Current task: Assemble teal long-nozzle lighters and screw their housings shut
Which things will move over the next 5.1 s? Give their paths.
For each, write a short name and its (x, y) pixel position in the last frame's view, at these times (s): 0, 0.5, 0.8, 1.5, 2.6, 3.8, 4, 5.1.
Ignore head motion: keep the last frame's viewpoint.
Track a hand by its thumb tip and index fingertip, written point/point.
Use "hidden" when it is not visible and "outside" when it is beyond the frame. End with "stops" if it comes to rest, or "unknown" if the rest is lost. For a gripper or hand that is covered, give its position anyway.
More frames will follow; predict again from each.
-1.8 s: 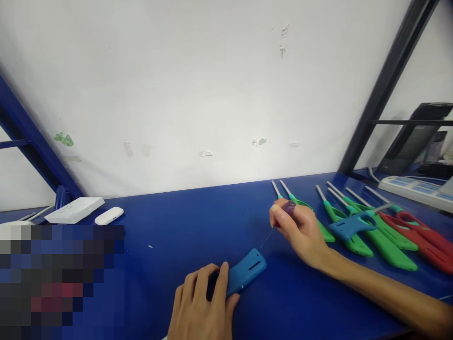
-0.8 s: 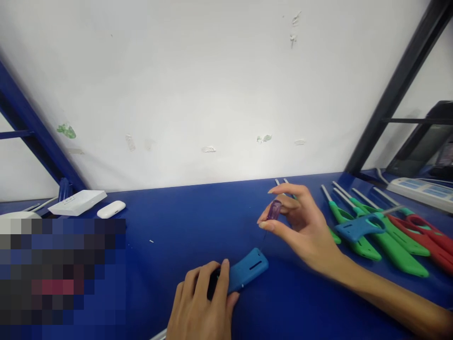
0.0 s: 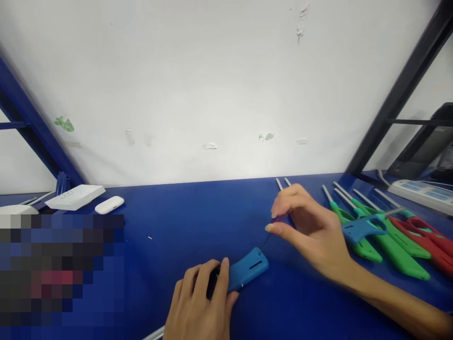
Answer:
small red and purple screwdriver: (273, 225) (271, 224) (294, 207) (222, 222) (242, 216) (296, 267) (298, 270) (333, 244)
tiny silver screw: (149, 238) (149, 238) (149, 238) (149, 238) hidden (261, 259) (262, 260) (266, 261)
right hand: (267, 224)/(272, 218) (271, 213)/(271, 211) (297, 191)/(294, 179) (199, 227)/(202, 233) (222, 225)/(213, 227) (266, 257)/(265, 264) (268, 259)/(265, 266) (311, 241)/(292, 234)

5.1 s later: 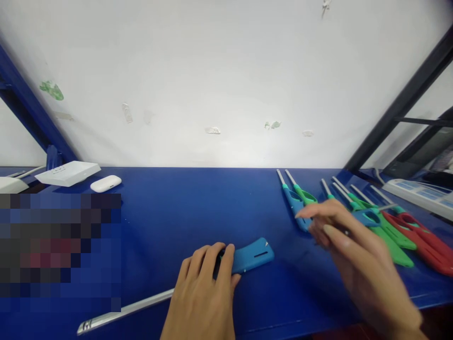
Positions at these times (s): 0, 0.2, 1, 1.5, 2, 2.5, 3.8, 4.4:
small red and purple screwdriver: (338, 229) (318, 218) (300, 217) (304, 215) (299, 215) (297, 217) (290, 217) (286, 223)
right hand: (316, 225)/(297, 219) (320, 203)/(304, 199) (311, 198)/(304, 213) (313, 196)/(308, 210) (313, 196)/(306, 208) (309, 199)/(297, 215) (308, 195)/(279, 178) (292, 203)/(274, 183)

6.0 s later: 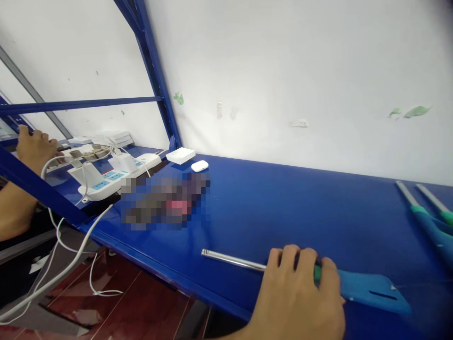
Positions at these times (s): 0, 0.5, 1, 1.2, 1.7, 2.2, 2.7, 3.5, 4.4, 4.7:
teal long-nozzle lighter: (347, 286) (347, 285) (341, 277) (345, 277) (340, 276) stops
small red and purple screwdriver: hidden hidden outside outside outside outside outside outside (431, 262) (432, 259)
left hand: (335, 310)/(327, 262) (333, 309)/(328, 263) (319, 282)/(331, 260) stops

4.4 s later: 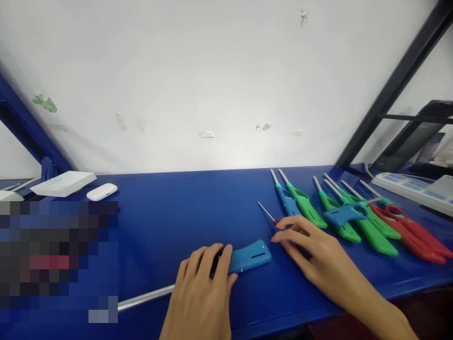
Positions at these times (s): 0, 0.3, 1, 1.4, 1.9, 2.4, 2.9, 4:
small red and purple screwdriver: (277, 224) (274, 223) (291, 218) (291, 219) (290, 219) (290, 221) (287, 222) (284, 227)
right hand: (284, 237)/(273, 242) (289, 238)/(275, 234) (304, 207)/(297, 199) (303, 207)/(297, 199) (303, 208)/(296, 199) (301, 207)/(296, 197) (298, 215)/(294, 195) (287, 222)/(284, 209)

